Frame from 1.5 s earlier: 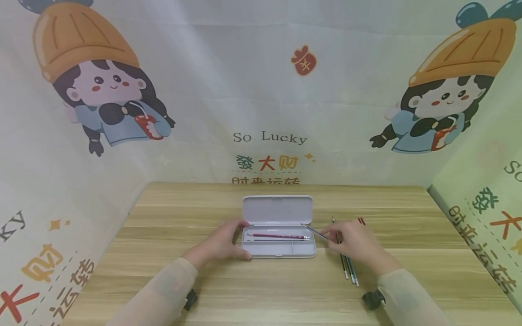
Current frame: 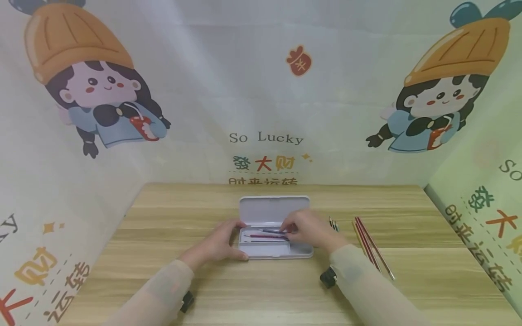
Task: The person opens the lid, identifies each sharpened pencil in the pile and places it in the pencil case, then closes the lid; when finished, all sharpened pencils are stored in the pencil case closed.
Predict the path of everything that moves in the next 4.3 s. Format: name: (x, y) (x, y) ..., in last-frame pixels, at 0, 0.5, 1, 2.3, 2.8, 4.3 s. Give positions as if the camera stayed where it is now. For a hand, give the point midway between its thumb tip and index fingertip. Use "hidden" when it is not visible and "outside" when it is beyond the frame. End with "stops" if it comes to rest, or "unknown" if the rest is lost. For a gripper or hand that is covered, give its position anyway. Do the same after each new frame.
blue striped pencil: (288, 234) (275, 233) stops
right hand: (276, 229) (267, 228) (264, 230) (285, 230) (298, 230) (328, 234)

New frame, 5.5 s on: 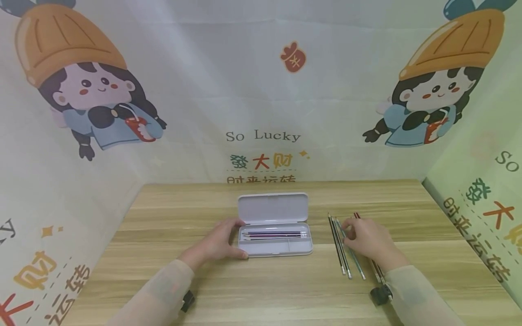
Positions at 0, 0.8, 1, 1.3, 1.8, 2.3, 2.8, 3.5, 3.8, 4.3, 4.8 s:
teal striped pencil: (350, 248) (353, 248) (353, 246) (353, 246) (345, 246) (335, 246) (318, 244) (294, 235) (283, 233) (276, 232) (275, 233)
right hand: (331, 230) (333, 230) (333, 230) (332, 229) (326, 229) (316, 231) (298, 231) (278, 227) (270, 226) (263, 228) (263, 228)

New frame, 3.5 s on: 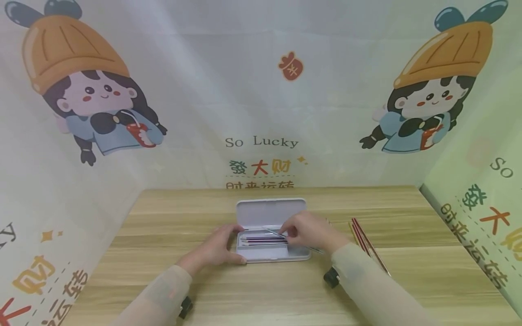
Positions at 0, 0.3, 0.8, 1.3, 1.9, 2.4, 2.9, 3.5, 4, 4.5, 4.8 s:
teal striped pencil: (292, 240) (282, 238) (274, 237) (274, 238) (273, 241) stops
right hand: (276, 232) (269, 231) (262, 232) (261, 233) (261, 232) (274, 228) (283, 229) (290, 228) (304, 225) (321, 231) (326, 232)

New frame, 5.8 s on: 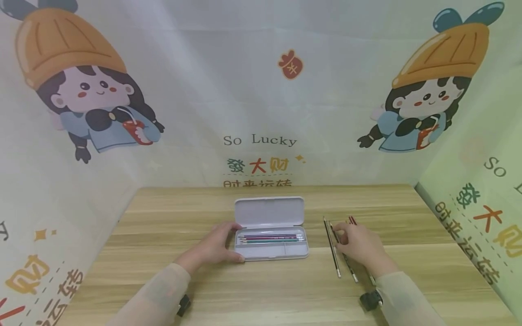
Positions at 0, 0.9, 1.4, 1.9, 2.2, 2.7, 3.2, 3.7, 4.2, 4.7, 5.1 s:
black striped pencil: (343, 250) (347, 248) (334, 240) (314, 241) (303, 239) (289, 235) (273, 237) stops
right hand: (323, 233) (326, 229) (313, 231) (296, 234) (288, 233) (275, 230) (263, 232) (259, 232) (260, 232) (273, 232) (284, 232)

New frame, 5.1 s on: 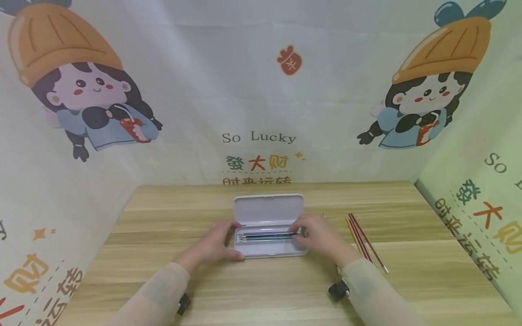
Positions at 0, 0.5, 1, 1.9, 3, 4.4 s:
right hand: (283, 230) (298, 229) (311, 229) (316, 233) (320, 231) (315, 229)

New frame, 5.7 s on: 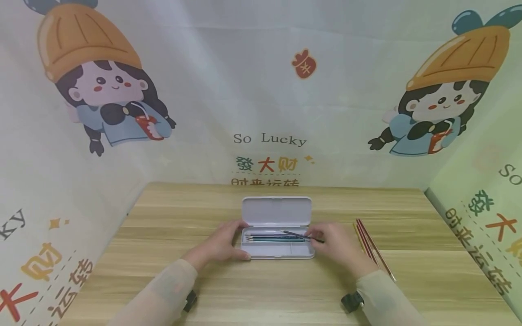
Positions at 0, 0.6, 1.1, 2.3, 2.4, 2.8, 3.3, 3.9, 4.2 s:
black striped pencil: (309, 238) (299, 237) (285, 234) (278, 236) stops
right hand: (299, 234) (289, 232) (277, 229) (271, 232) (271, 232) (271, 231) (276, 216) (288, 200) (290, 202)

